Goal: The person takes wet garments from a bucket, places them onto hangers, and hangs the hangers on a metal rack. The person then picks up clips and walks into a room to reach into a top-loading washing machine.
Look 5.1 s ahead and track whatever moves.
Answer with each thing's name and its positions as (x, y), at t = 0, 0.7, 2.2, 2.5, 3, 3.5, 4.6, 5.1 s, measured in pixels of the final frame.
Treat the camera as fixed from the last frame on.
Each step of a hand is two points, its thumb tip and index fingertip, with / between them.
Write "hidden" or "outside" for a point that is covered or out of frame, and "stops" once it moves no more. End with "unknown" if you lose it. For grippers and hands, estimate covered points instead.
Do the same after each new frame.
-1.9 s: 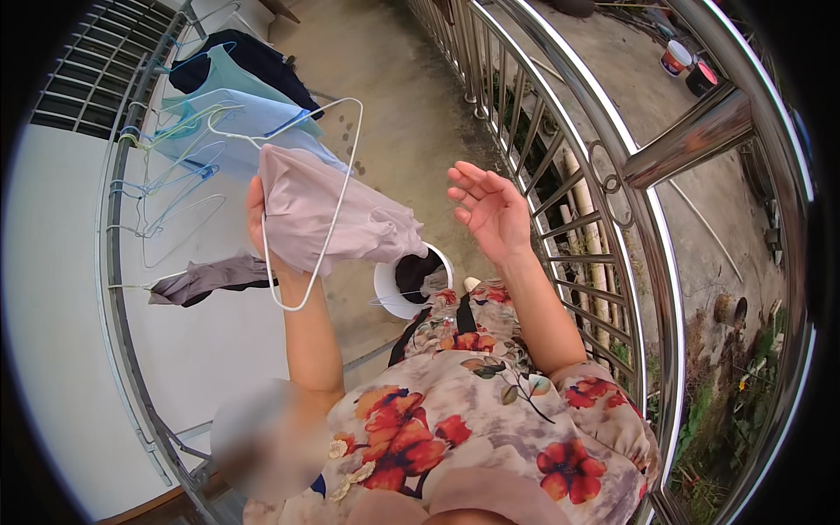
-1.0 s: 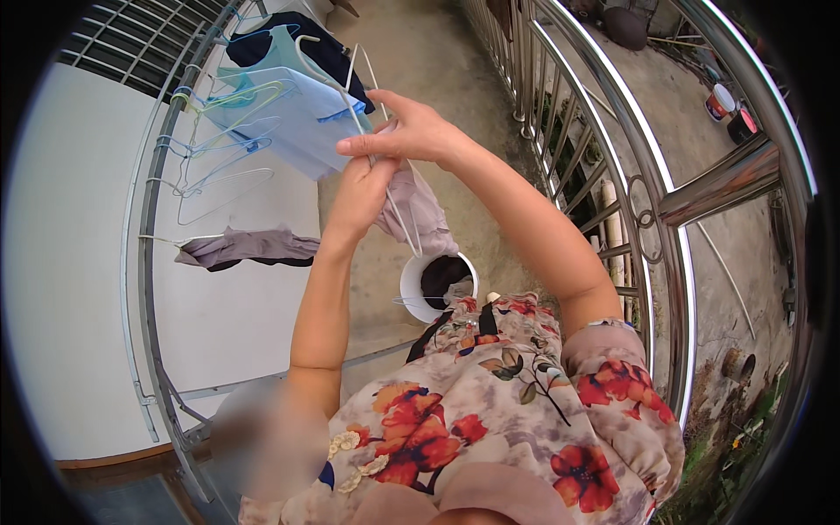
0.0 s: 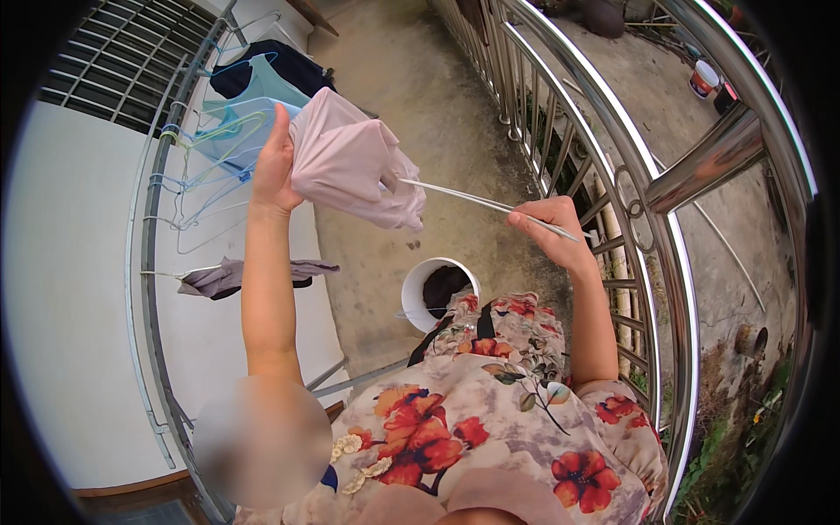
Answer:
pale pink underwear: (352, 163) (389, 165) (377, 228) (387, 233) (395, 209) (399, 186) (321, 292) (307, 292)
white wire hanger: (483, 202) (451, 172) (307, 250) (309, 261) (280, 262) (259, 239) (209, 379) (194, 379)
left hand: (278, 106)/(338, 103) (345, 136)/(359, 112) (290, 263)/(292, 241) (305, 253)/(307, 234) (244, 232)/(265, 226) (322, 235)/(336, 213) (344, 346)/(342, 337) (339, 340)/(338, 335)
right hand: (513, 217)/(518, 220) (430, 177)/(437, 181) (468, 152)/(459, 135) (377, 234)/(362, 194) (288, 175)/(320, 195) (253, 130)/(274, 145) (200, 351)/(211, 348) (307, 335)/(291, 313)

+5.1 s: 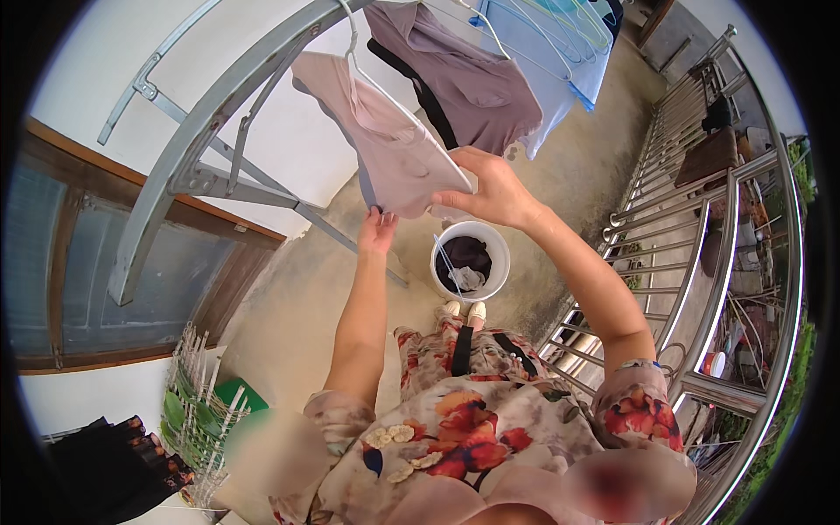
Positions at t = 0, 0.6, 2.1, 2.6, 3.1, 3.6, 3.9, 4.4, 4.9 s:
pale pink underwear: (383, 144) (316, 190) stops
light blue wire hanger: (449, 265) (449, 265) (449, 265) (449, 265) (454, 264) (464, 255) (472, 255) (484, 257) (479, 267)
black shorts with red stripes: (465, 257) (465, 257) (465, 257) (465, 257) (465, 257) (438, 272) (456, 271) (451, 291) (463, 274)
light gray socks: (467, 278) (467, 278) (453, 280) (449, 276) (449, 276) (449, 276) (449, 276) hidden hidden
left hand: (370, 208)/(370, 202) (373, 235)/(384, 233) (443, 307)/(443, 306) (427, 269)/(423, 269) (478, 274)/(477, 274) (442, 274)/(426, 268) (458, 292)/(456, 282) (427, 285)/(429, 286) (446, 301)/(445, 296)
right hand: (438, 191)/(442, 158) (507, 335)/(507, 334) (490, 339)/(488, 336) (459, 304)/(457, 295) (460, 301)/(456, 295) (476, 287)/(471, 281) (465, 286)/(471, 282) (473, 296)/(473, 294) (477, 302)/(480, 293)

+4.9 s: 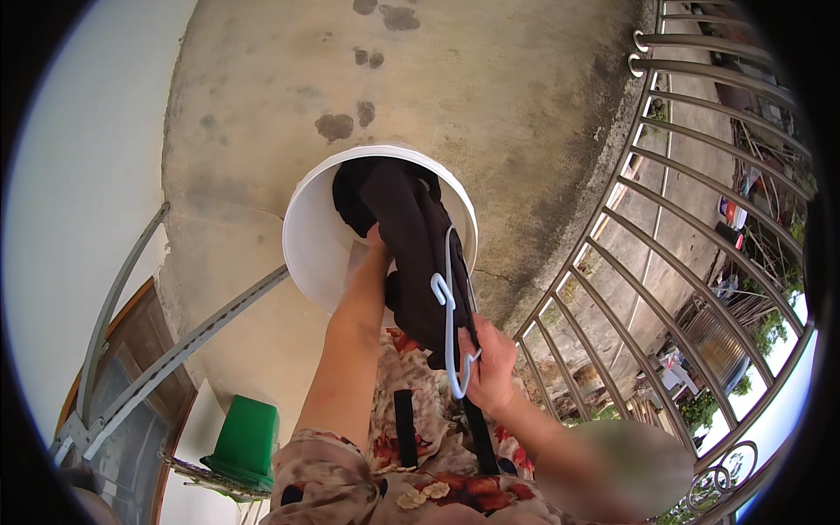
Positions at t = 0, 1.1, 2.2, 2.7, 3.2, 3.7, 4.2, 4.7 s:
light blue wire hanger: (454, 308) (513, 294) (536, 285) (550, 291) (554, 302) (528, 302) (518, 301) (533, 299)
black shorts with red stripes: (420, 256) (437, 263) (439, 266) (445, 263) (444, 268) (441, 276) (435, 273) (441, 268)
light gray socks: hidden (392, 213) (389, 214) (393, 190) (400, 219) (375, 218) (370, 208) (363, 201)
left hand: (406, 226)/(403, 214) (413, 233)/(392, 221) (404, 234)/(418, 234) (402, 214)/(399, 209) (394, 218)/(396, 225) (370, 228)/(377, 218) (372, 226)/(371, 220) (383, 219)/(374, 206)
right hand: (462, 332)/(465, 313) (486, 320)/(483, 306) (497, 316)/(492, 309) (502, 321)/(498, 308) (504, 324)/(498, 316) (490, 329)/(490, 325) stops

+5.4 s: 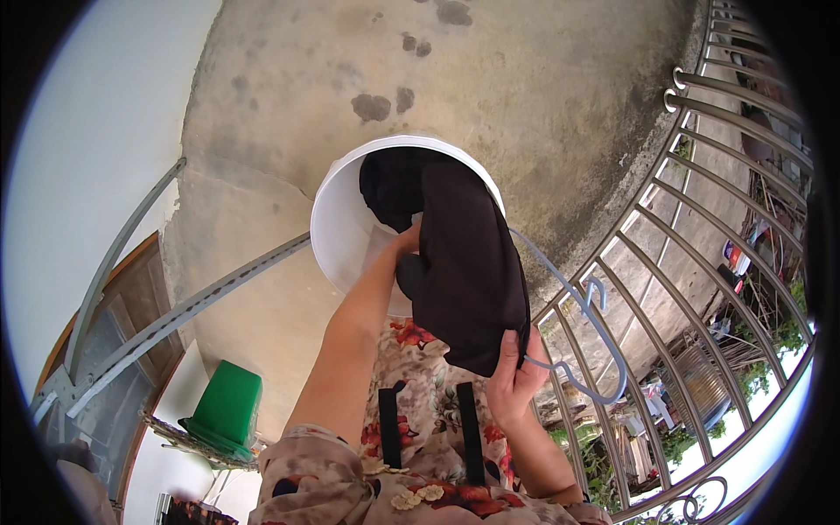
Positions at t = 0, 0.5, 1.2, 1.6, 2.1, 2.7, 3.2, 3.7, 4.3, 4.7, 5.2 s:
light blue wire hanger: (571, 319) (565, 324) (371, 502) outside (723, 414) (645, 349) (652, 322) (627, 398) (594, 384) hidden hidden
black shorts with red stripes: (469, 269) (468, 276) (433, 420) (447, 516) (465, 464) (403, 401) (389, 264) (399, 230) (479, 456) hidden hidden
light gray socks: (415, 220) (415, 212) hidden hidden hidden hidden hidden hidden hidden (260, 457) outside
left hand: (443, 235)/(446, 212) (418, 224)/(412, 221) (375, 360)/(442, 349) (382, 420)/(452, 395) outside/(429, 441) (384, 432)/(349, 366) (372, 252)/(343, 236) (384, 210)/(357, 196) outside/(459, 480) (284, 454)/(257, 448) outside/(582, 521)
right hand: (514, 333)/(510, 323) (511, 338)/(506, 329) (441, 517)/(432, 516) outside (671, 470)/(629, 419) (604, 407)/(612, 315) (602, 349)/(628, 303) (652, 411)/(678, 344) (627, 369)/(623, 330) unknown

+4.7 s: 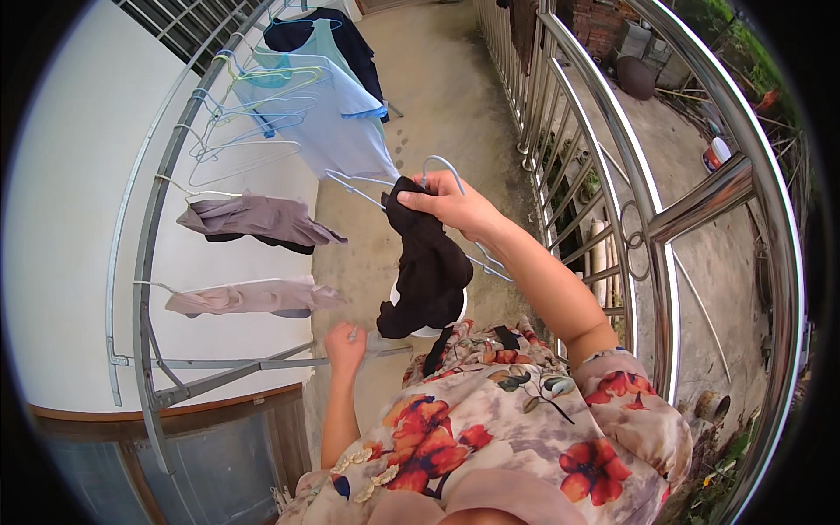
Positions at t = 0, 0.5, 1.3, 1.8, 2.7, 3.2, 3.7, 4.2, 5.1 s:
light blue wire hanger: (417, 217) (425, 199) (428, 188) (415, 204) (413, 220) (454, 225) (408, 196) (377, 230) (383, 223)
black shorts with red stripes: (427, 262) (472, 239) (455, 268) (411, 255) (399, 297) (376, 284) (377, 281) (367, 281) (436, 266)
light gray socks: (354, 341) (376, 332) (400, 306) (388, 299) (367, 326) (344, 328) (346, 328) (297, 332) (331, 314)
left hand: (360, 325)/(354, 337) (403, 290)/(395, 259) (444, 228)/(425, 235) (367, 226)/(370, 245) (343, 282)/(341, 272) (332, 273)/(325, 285) (307, 254)/(324, 267) (259, 276)/(264, 293) (324, 246)/(314, 260)
right hand: (401, 199)/(409, 209) (441, 208)/(445, 204) (421, 217)/(416, 203) (407, 228)/(409, 215) (456, 170)/(428, 171) (423, 206)/(440, 205) (468, 174)/(448, 194) (422, 217)/(421, 224) (362, 216)/(365, 218)

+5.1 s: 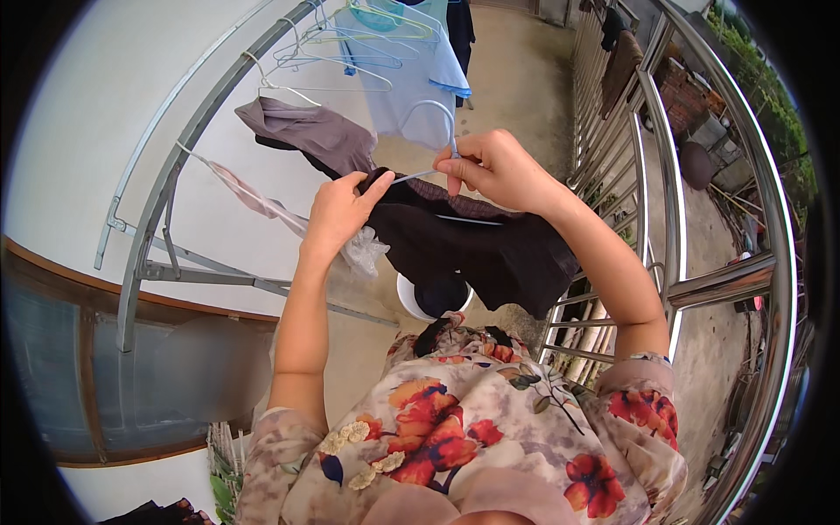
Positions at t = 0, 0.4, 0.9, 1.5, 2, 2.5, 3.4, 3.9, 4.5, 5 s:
light blue wire hanger: (449, 186) (502, 134) (570, 40) (519, 48) (393, 36) (353, 52) stops
black shorts with red stripes: (472, 249) (485, 228) (528, 129) (526, 124) (427, 90) (370, 108) (374, 89) (390, 97) stops
light gray socks: (364, 249) (370, 288) hidden hidden hidden hidden (348, 364) (232, 379) (111, 321) (108, 300)
left hand: (389, 182)/(368, 192) (398, 235)/(373, 205) (407, 292)/(401, 291) (424, 268)/(419, 271) (420, 260)/(415, 266) (410, 272)/(405, 280) (368, 323)/(360, 329) (181, 374)/(195, 343) (56, 302)/(47, 286) (48, 288)/(47, 275)
right hand: (449, 166)/(448, 170) (507, 105)/(505, 114) outside/(563, 5) (518, 11)/(520, 19) (378, 4)/(382, 12) (339, 31)/(337, 34) (434, 67)/(422, 66) (503, 217)/(494, 214) (538, 279)/(531, 277) (528, 267)/(522, 266)

